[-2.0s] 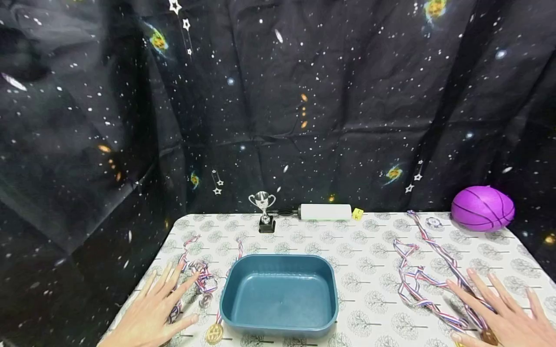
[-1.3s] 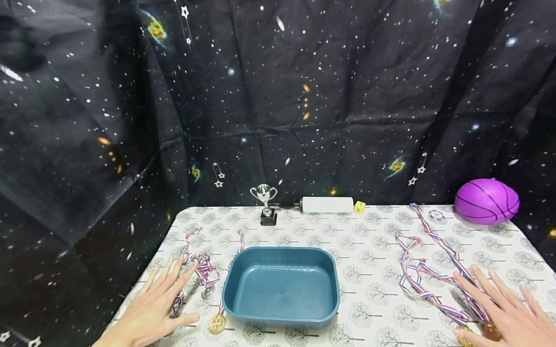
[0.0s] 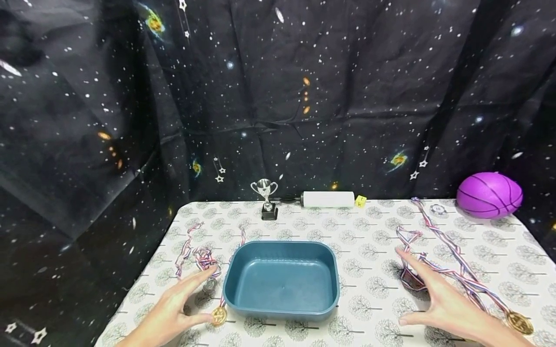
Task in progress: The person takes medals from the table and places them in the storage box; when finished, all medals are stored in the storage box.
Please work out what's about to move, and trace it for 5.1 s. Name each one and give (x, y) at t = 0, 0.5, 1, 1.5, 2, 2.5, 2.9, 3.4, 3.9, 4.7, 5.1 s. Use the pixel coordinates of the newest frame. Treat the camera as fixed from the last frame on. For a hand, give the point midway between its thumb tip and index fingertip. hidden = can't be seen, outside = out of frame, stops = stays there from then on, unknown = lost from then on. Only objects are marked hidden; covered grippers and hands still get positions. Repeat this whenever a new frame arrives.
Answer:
gold medal with striped ribbon: (219, 316) (219, 316) (219, 316) (219, 314) (218, 313) (213, 307) (196, 275) (183, 228) (200, 203) (263, 231) (276, 265)
left hand: (216, 290) (220, 302) (220, 309) (222, 310) (221, 310) (215, 302) (199, 271) (188, 227) (204, 202) (266, 231) (276, 262)
right hand: (391, 282) (340, 278) (321, 273) (321, 273) unknown

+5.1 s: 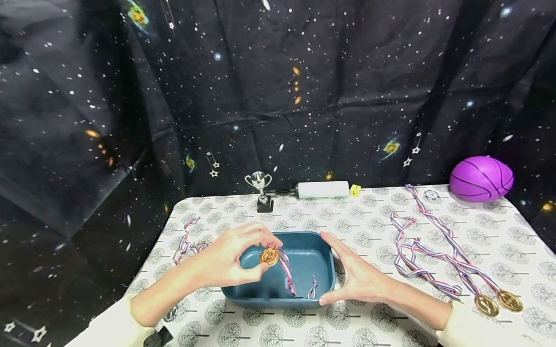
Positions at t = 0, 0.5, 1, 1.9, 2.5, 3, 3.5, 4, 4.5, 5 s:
gold medal with striped ribbon: (270, 256) (254, 265) (252, 262) stops
left hand: (270, 254) (254, 262) (251, 256) (247, 257) (248, 249) (246, 249) (260, 250) (258, 238) (232, 230) (232, 250)
right hand: (316, 262) (317, 262) (316, 262) (315, 263) (315, 262) (315, 262) (315, 262) (315, 261) (317, 261) (330, 259)

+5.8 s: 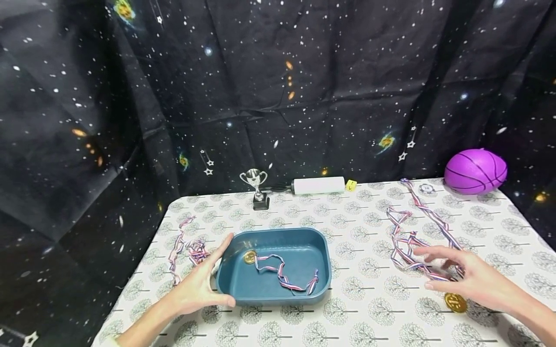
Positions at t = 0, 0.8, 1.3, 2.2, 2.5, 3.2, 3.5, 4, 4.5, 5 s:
shiny yellow-gold medal with striped ribbon: (455, 303) (455, 303) (454, 301) (451, 283) (444, 264) (412, 213) (395, 189) (368, 167) (339, 149) (323, 143)
right hand: (411, 264) (445, 291) (442, 298) (439, 283) (431, 265) (402, 214) (385, 192) (359, 168) (332, 152) (317, 145)

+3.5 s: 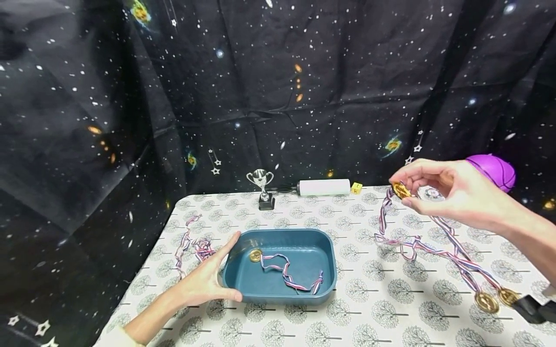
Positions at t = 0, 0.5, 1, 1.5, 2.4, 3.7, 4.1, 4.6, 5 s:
shiny yellow-gold medal with striped ribbon: (401, 191) (375, 167) (348, 149) (334, 143) (315, 165) (267, 240) (260, 250) (258, 251) (253, 251)
right hand: (391, 194) (366, 170) (340, 153) (326, 145) (308, 169) (262, 244) (255, 253) (252, 252) (249, 250)

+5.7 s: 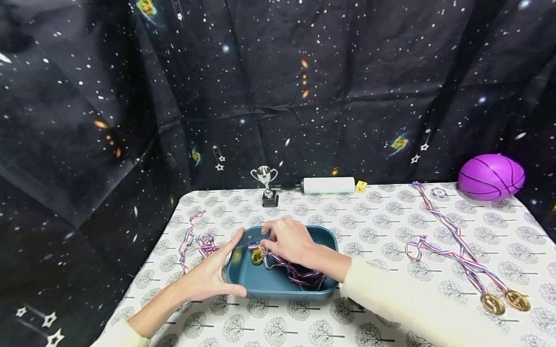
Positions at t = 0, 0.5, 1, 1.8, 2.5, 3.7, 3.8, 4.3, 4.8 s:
bronze-gold medal with striped ribbon: (493, 304) (493, 304) (493, 304) (493, 304) (493, 304) (493, 303) (494, 302) (492, 282) (479, 242)
right hand: (259, 236) (282, 222) (322, 206) (429, 221) (480, 286) (480, 298) (480, 297) (479, 277) (465, 239)

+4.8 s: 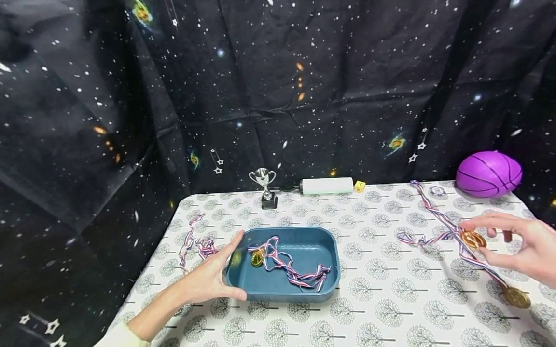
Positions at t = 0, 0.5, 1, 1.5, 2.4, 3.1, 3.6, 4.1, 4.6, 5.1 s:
bronze-gold medal with striped ribbon: (473, 240) (436, 210) (398, 194) (360, 192) (315, 239) (294, 257) (283, 259) (280, 261) stops
right hand: (462, 238) (424, 210) (388, 195) (351, 191) (307, 240) (288, 254) (276, 250) (279, 258) (276, 252) (293, 233)

